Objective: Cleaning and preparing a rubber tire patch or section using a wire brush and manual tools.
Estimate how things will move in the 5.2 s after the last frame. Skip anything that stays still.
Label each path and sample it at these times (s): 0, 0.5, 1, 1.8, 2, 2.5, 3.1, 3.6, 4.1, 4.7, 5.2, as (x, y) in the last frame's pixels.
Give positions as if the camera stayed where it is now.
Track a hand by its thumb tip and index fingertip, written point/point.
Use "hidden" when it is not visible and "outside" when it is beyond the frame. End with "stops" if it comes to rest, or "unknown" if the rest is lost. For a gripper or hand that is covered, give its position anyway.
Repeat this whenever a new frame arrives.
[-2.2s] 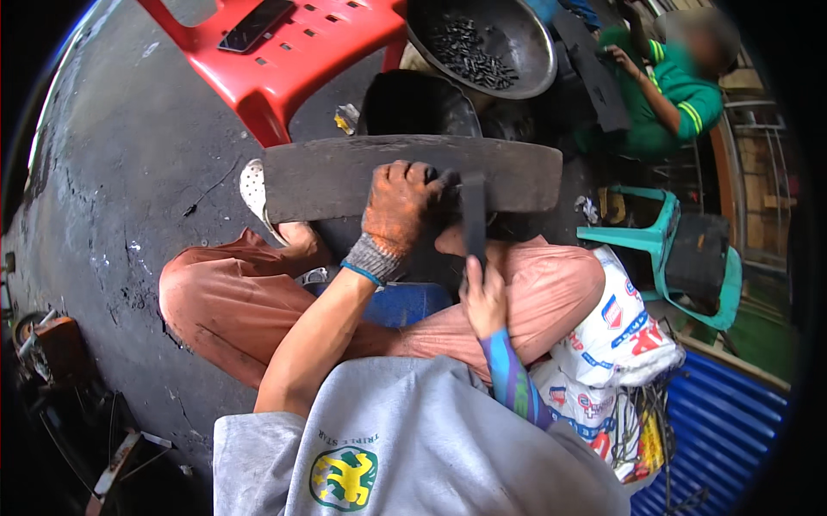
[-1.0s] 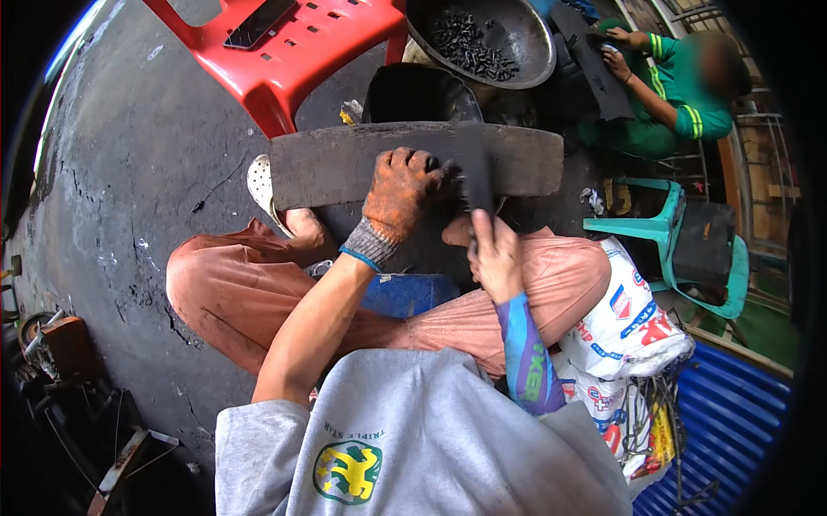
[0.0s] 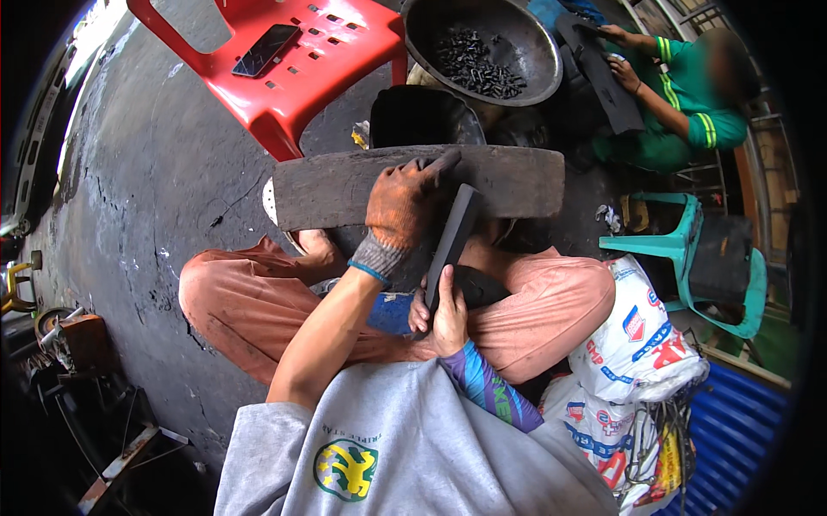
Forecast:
dark wire brush: (451, 245) (501, 226) (475, 249) (481, 195) (501, 196) (490, 192) (494, 231) (495, 229) (490, 226) (515, 228) (622, 187)
small metal bolt: (456, 189) (457, 184) (459, 196) (452, 206) (454, 220) (450, 192) (450, 203) (449, 200) (449, 199) hidden hidden
left hand: (438, 189)/(449, 154) (441, 202)/(444, 179) (426, 199)/(444, 180) (422, 205)/(438, 179) (419, 216)/(442, 194) (418, 199)/(435, 178) (434, 204)/(444, 182) (436, 207)/(442, 186) (421, 206)/(438, 184) (431, 136)/(427, 120) (469, 79)/(473, 64)
right hand: (450, 267)/(421, 288) (496, 246)/(477, 265) (476, 276)/(468, 273) (489, 221)/(472, 253) (505, 222)/(482, 250) (494, 218)/(477, 246) (493, 259)/(480, 283) (496, 256)/(479, 280) (487, 251)/(472, 271) (511, 256)/(490, 271) (617, 217)/(594, 217)

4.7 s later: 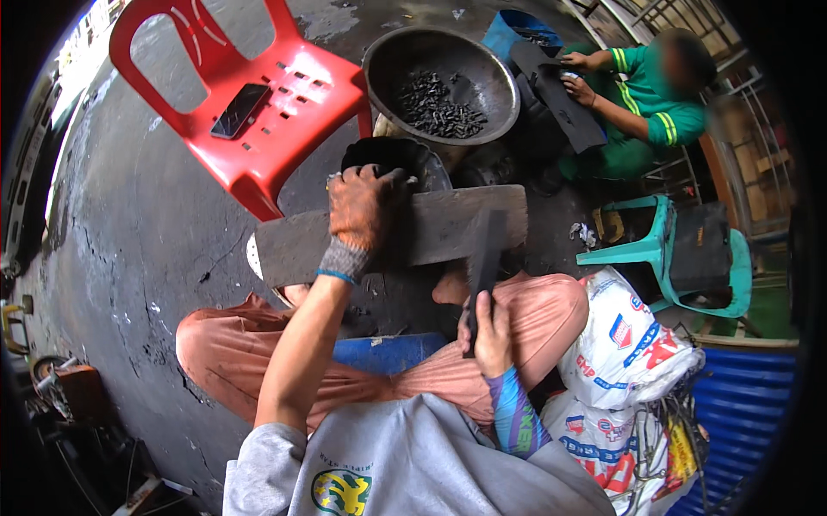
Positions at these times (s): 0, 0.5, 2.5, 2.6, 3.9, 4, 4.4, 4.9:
dark wire brush: (486, 264) (586, 208) (570, 206) (559, 203) (439, 205) (454, 254) (430, 194) (433, 214)
left hand: (399, 186)/(395, 171) (433, 124)/(435, 108) (414, 194)/(427, 177) (402, 207)/(414, 186) (411, 226)/(412, 203) (412, 224)/(412, 205) (413, 227)/(414, 204) (411, 229)/(412, 211)
right hand: (485, 291)/(467, 307) (583, 237)/(561, 242) (560, 238)/(547, 246) (548, 239)/(538, 250) (447, 242)/(446, 268) (459, 274)/(456, 299) (441, 226)/(440, 256) (440, 249)/(438, 273)

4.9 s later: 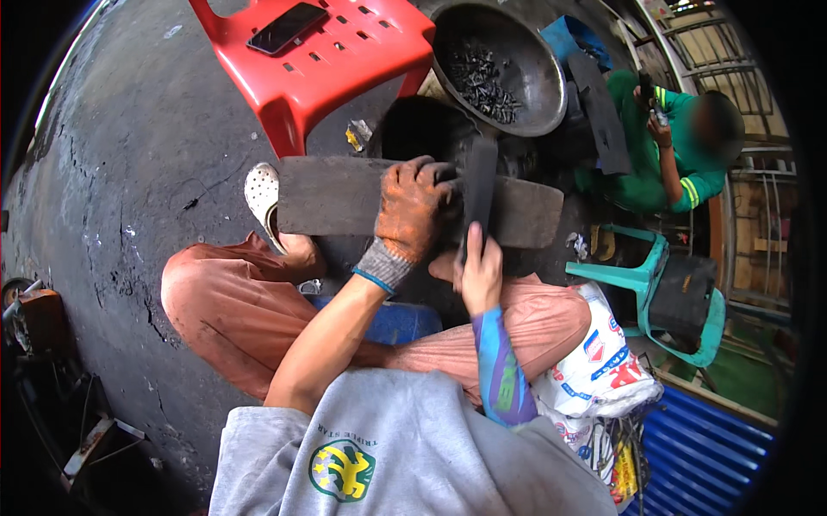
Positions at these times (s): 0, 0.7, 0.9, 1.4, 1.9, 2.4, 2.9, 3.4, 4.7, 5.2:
dark wire brush: (478, 193) (481, 238) (496, 221) (507, 219) (498, 228) (510, 224) (495, 219) (502, 206) (467, 252) (497, 204)
right hand: (479, 231)/(466, 253) (476, 268)/(468, 280) (494, 252)/(476, 275) (504, 251)/(483, 272) (489, 259)/(472, 278) (502, 252)/(486, 272) (490, 252)/(474, 273) (500, 231)/(475, 252) (468, 277)/(447, 293) (497, 239)/(472, 257)

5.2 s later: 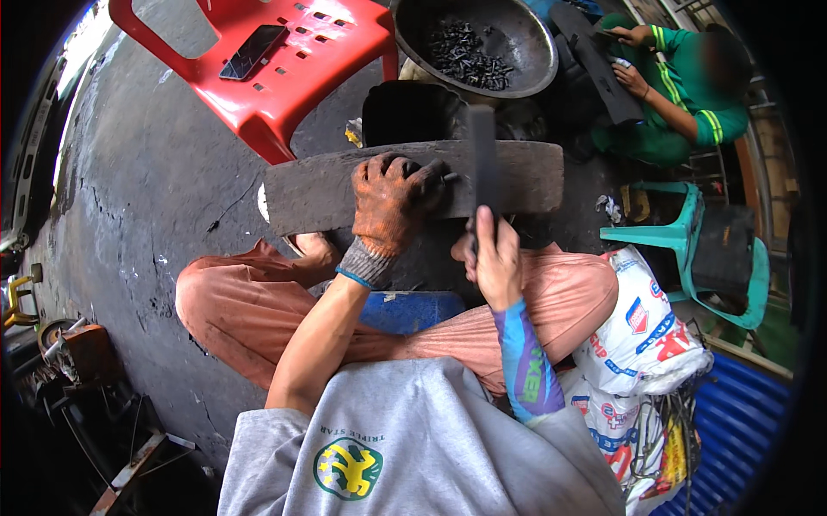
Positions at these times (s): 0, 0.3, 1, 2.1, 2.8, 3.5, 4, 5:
dark wire brush: (483, 170) (467, 190) (506, 239) (479, 187) (465, 183) (486, 173) (473, 252) (471, 187)
small metal bolt: (450, 177) (452, 178) (457, 179) (452, 178) (453, 185) (454, 192) (458, 195) (451, 198)
left hand: (435, 190)/(436, 163) (431, 202)/(437, 172) (441, 191)/(450, 166) (437, 184)/(433, 164) (439, 202)/(440, 175) stops
right hand: (487, 207)/(469, 231) (467, 218)/(459, 251) (497, 262)/(476, 282) (482, 216)/(469, 246) (463, 213)/(459, 241) (486, 208)/(473, 235) (473, 280)/(461, 299) (470, 222)/(455, 246)

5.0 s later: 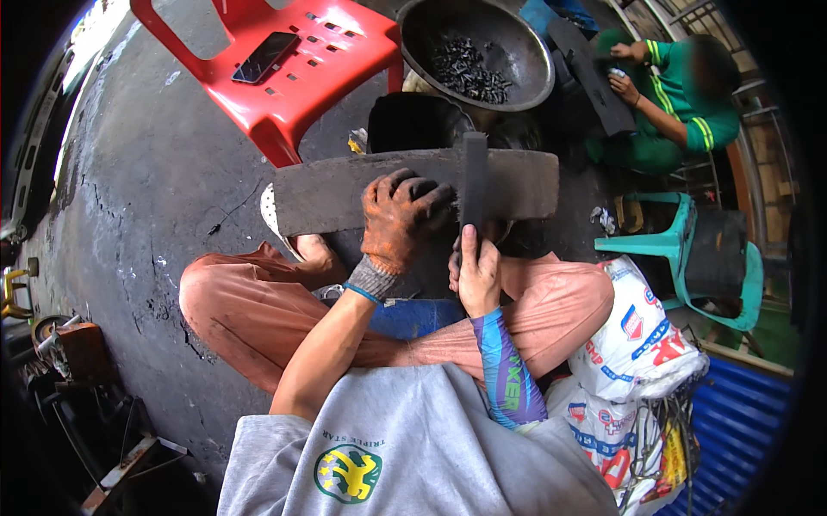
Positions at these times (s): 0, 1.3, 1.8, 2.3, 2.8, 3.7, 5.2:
dark wire brush: (473, 193) (481, 241) (471, 255) (504, 208) (506, 89) (483, 108) (538, 88)
left hand: (442, 211)/(447, 188) (444, 212)/(445, 187) (445, 212)/(450, 188) (423, 117)/(424, 90) (363, 147)/(371, 121) (371, 163)/(366, 144) (342, 171)/(348, 150)
right hand: (472, 226)/(456, 251) (475, 271)/(463, 298) (462, 286)/(460, 301) (499, 239)/(483, 261) (507, 132)/(506, 153) (482, 151)/(485, 154) (571, 114)/(532, 135)

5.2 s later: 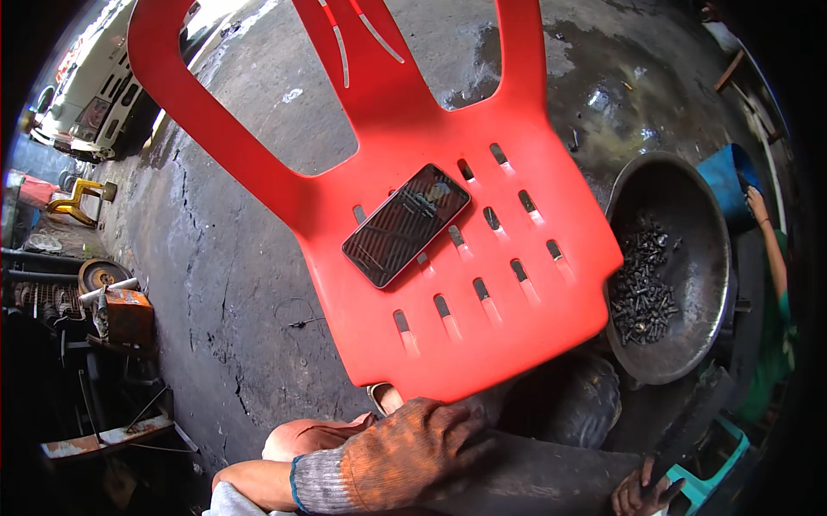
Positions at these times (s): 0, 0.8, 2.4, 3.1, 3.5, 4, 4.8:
dark wire brush: (691, 423) (701, 448) (684, 499) (558, 498) (562, 501) (540, 492) (578, 509)
left hand: (451, 463)/(471, 427) (463, 464)/(502, 420) (611, 409)/(614, 393) (508, 496)/(527, 489) (517, 496)/(534, 485) (508, 496)/(525, 487) (516, 499)/(535, 492)
right hand: (682, 490)/(645, 477) (694, 468)/(677, 469) (667, 507)/(654, 509) outside/(529, 515) outside (520, 514)/(505, 515) outside

